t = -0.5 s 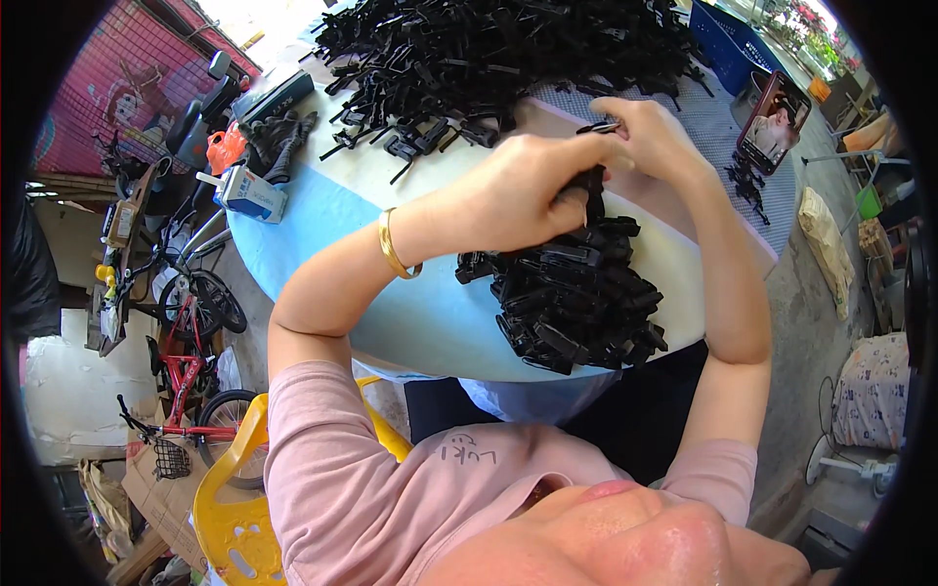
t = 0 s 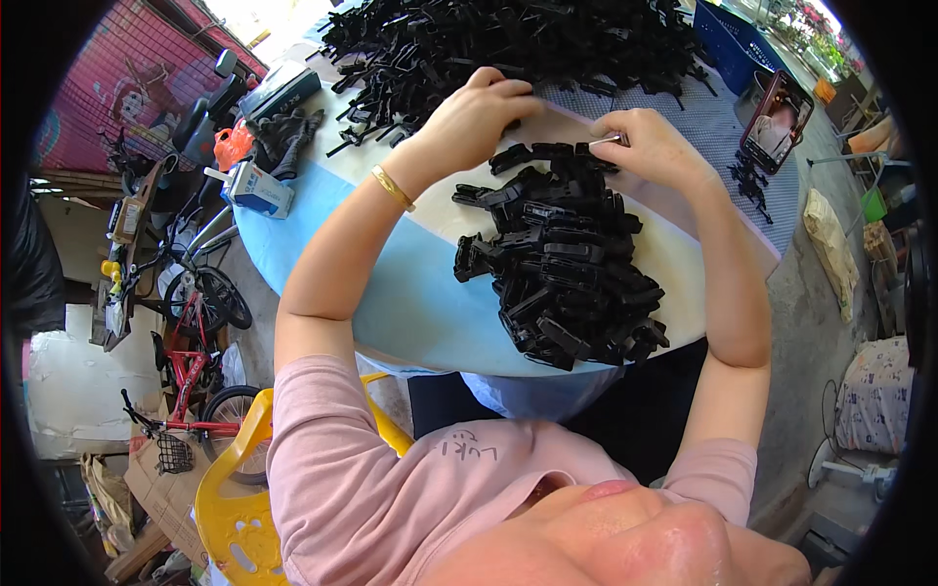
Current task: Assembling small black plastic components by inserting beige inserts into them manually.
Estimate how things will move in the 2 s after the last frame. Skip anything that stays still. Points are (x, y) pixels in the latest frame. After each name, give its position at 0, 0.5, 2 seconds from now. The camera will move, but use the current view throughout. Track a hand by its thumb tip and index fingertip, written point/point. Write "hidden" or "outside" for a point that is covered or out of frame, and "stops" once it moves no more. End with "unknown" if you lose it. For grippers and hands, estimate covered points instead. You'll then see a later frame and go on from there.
black plastic component: hidden (536, 87) (550, 102)
small thin insert: (607, 139) (579, 111) (575, 118)
left hand: (509, 116)/(542, 100) (524, 72)/(533, 73) (574, 127)/(566, 100)
right hand: (601, 152)/(603, 136) (563, 139)/(573, 104) (578, 119)/(563, 114)

